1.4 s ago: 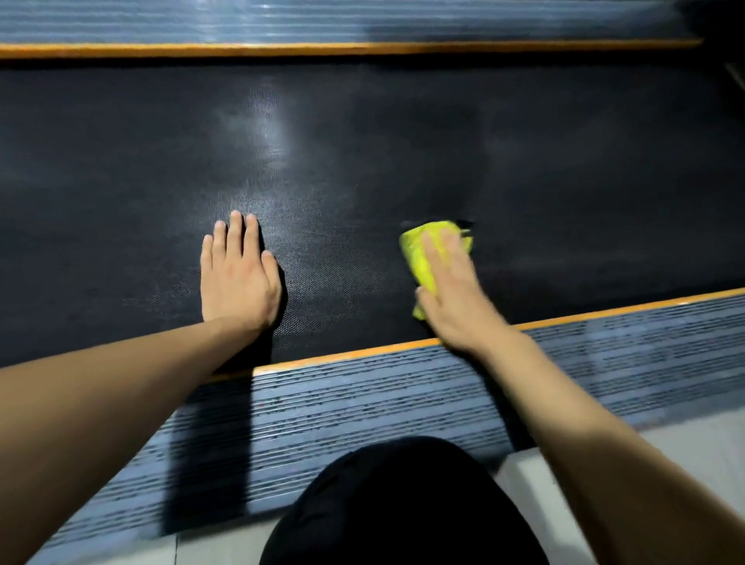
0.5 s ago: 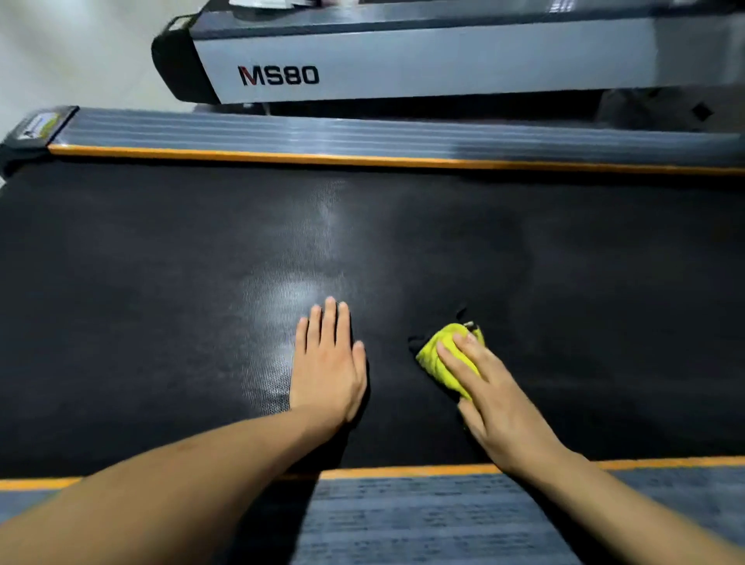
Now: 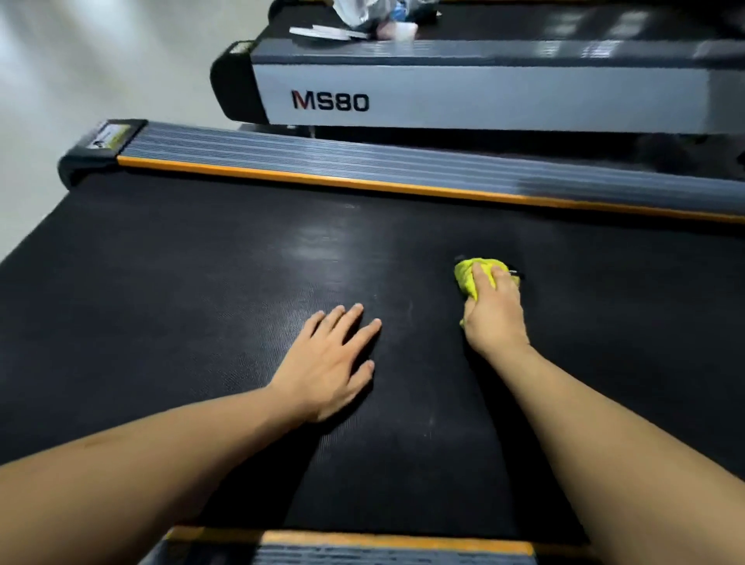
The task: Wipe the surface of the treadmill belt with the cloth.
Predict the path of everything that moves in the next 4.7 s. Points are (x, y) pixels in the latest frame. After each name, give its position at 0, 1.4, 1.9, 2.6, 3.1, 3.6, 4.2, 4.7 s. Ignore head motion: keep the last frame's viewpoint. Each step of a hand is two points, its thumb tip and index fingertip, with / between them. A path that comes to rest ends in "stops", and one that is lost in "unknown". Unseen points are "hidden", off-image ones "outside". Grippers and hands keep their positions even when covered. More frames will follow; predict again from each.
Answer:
yellow cloth with black trim: (485, 281) (389, 235) (330, 260) (334, 308) (330, 367) (423, 397) (467, 406) (328, 292)
left hand: (372, 360)/(374, 318) (334, 296)/(317, 269) (311, 316)/(301, 302) (284, 380)/(289, 338) (279, 377)/(284, 337) (278, 374)/(286, 336) (278, 377)/(284, 340) (236, 333)/(242, 304)
right hand: (471, 299)/(481, 264) (393, 268)/(386, 234) (331, 293)/(319, 257) (340, 341)/(329, 295) (327, 416)/(323, 358) (399, 443)/(415, 376) (445, 454)/(460, 391) (319, 322)/(317, 276)

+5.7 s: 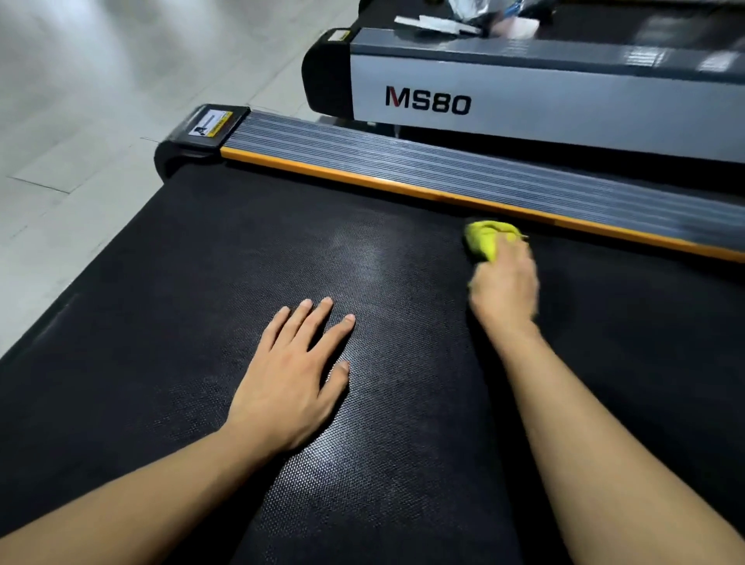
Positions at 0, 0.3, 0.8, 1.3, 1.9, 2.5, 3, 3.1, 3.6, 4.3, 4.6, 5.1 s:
yellow cloth with black trim: (494, 242) (324, 244) (455, 268) (527, 316) (297, 304) (291, 346) (437, 405) (294, 412) (490, 490) (455, 517) (253, 518) (287, 271)
left hand: (345, 359)/(351, 314) (338, 357)/(340, 327) (260, 412)/(274, 356) (250, 410)/(265, 357) (250, 405)/(251, 345) (225, 400)/(219, 349) (205, 416)/(208, 367) (186, 442)/(193, 387) (167, 458)/(176, 397) (158, 464)/(170, 400) (157, 466)/(169, 403) (170, 349)/(169, 317)
right hand: (490, 267)/(500, 239) (329, 273)/(322, 244) (435, 291)/(449, 258) (529, 352)/(534, 309) (302, 343)/(295, 291) (277, 388)/(290, 324) (409, 451)/(443, 389) (285, 469)/(308, 389) (452, 541)/(488, 460) outside/(447, 482) outside/(224, 500) (295, 296)/(286, 253)

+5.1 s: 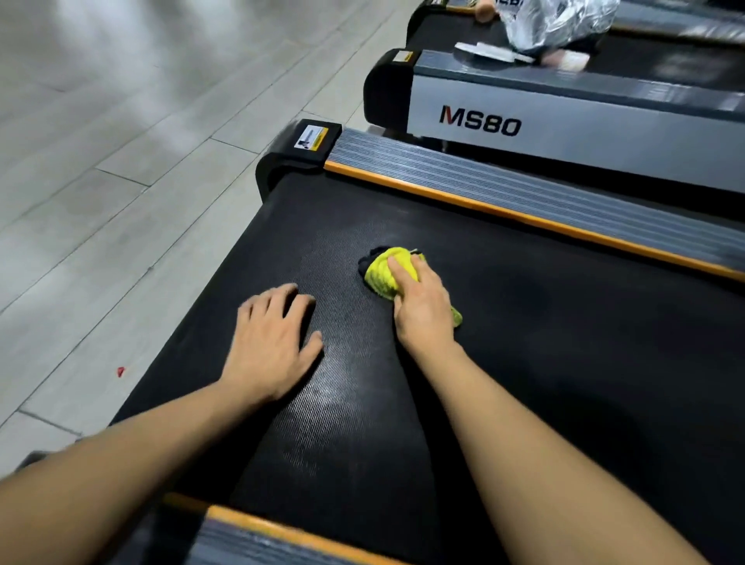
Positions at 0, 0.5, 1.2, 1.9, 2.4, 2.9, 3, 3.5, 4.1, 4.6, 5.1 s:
yellow cloth with black trim: (395, 274) (387, 202) (416, 212) (426, 234) (386, 244) (231, 256) (245, 257) (242, 271) (306, 312) (359, 326) (158, 397)
left hand: (318, 334)/(307, 307) (304, 290)/(302, 255) (297, 294)/(297, 256) (287, 309)/(278, 272) (281, 312)/(277, 276) (235, 336)/(204, 304) (233, 336)/(203, 304) (234, 335)/(194, 308) (218, 375)/(170, 331) (177, 411)/(166, 351) (111, 368)/(140, 360)
right hand: (401, 296)/(395, 259) (381, 212)/(383, 193) (419, 225)/(416, 204) (430, 252)/(429, 228) (399, 273)/(386, 242) (237, 272)/(220, 245) (264, 279)/(244, 249) (254, 298)/(236, 265) (316, 345)/(304, 308) (377, 363)/(359, 319) (207, 399)/(163, 376)

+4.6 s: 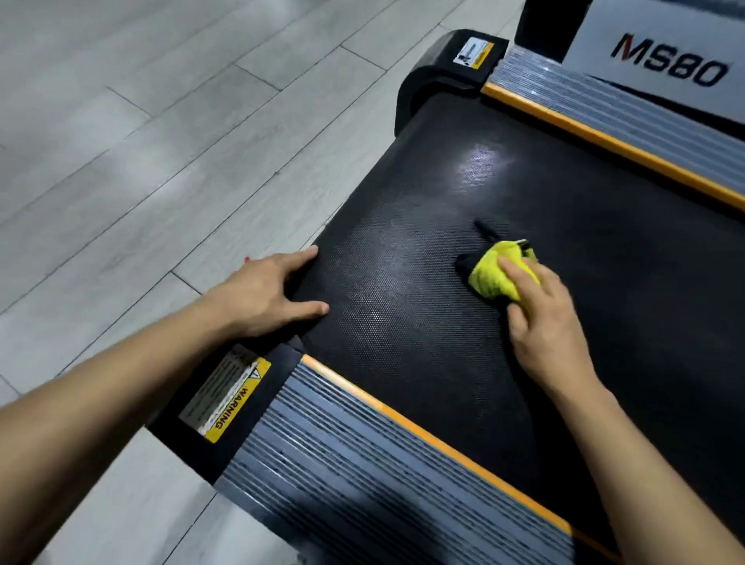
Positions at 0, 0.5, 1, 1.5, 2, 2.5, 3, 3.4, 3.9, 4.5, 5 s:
yellow cloth with black trim: (502, 269) (311, 287) (375, 356) (500, 219) (412, 379) (492, 287) (562, 252) (414, 288) (427, 94) (404, 110) (361, 159)
left hand: (327, 304)/(318, 249) (274, 252)/(295, 252) (345, 254)/(350, 235) (385, 273)/(393, 240) (382, 274)/(391, 241) (383, 275)/(391, 240) (384, 275)/(391, 241) (366, 258)/(366, 240) (361, 272)/(359, 246) (361, 275)/(357, 247) (343, 279)/(347, 256)
right hand: (512, 311)/(503, 262) (351, 301)/(316, 271) (412, 380)/(368, 348) (518, 227)/(513, 197) (429, 405)/(396, 369) (493, 314)/(485, 274) (557, 280)/(564, 242) (422, 308)/(405, 270) (442, 102)/(440, 83) (424, 108)/(414, 105) (375, 154)/(368, 142)

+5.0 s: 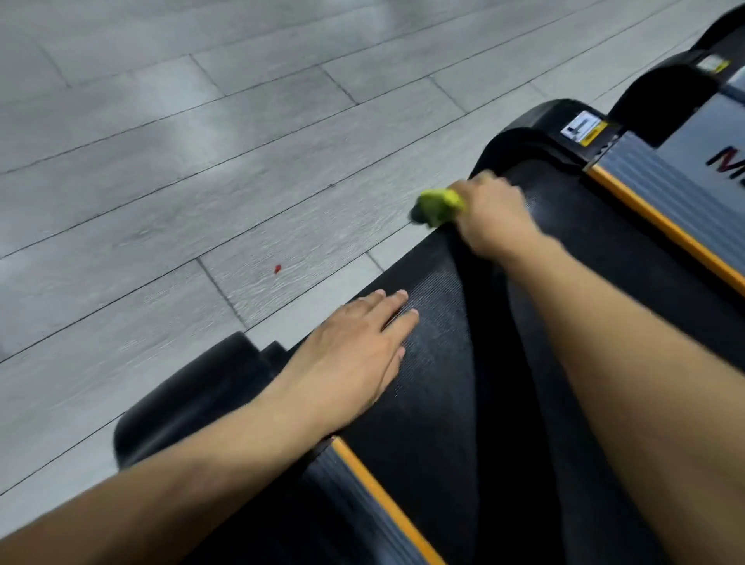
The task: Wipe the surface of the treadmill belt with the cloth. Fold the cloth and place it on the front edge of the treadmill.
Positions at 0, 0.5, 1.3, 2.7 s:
yellow cloth with black trim: (440, 207) (352, 284) (471, 335) outside
left hand: (397, 348)/(403, 317) (267, 317)/(301, 271) (280, 352)/(320, 301) outside
right hand: (459, 208)/(452, 192) (376, 283)/(358, 263) (489, 386)/(475, 327) (589, 559)/(585, 518)

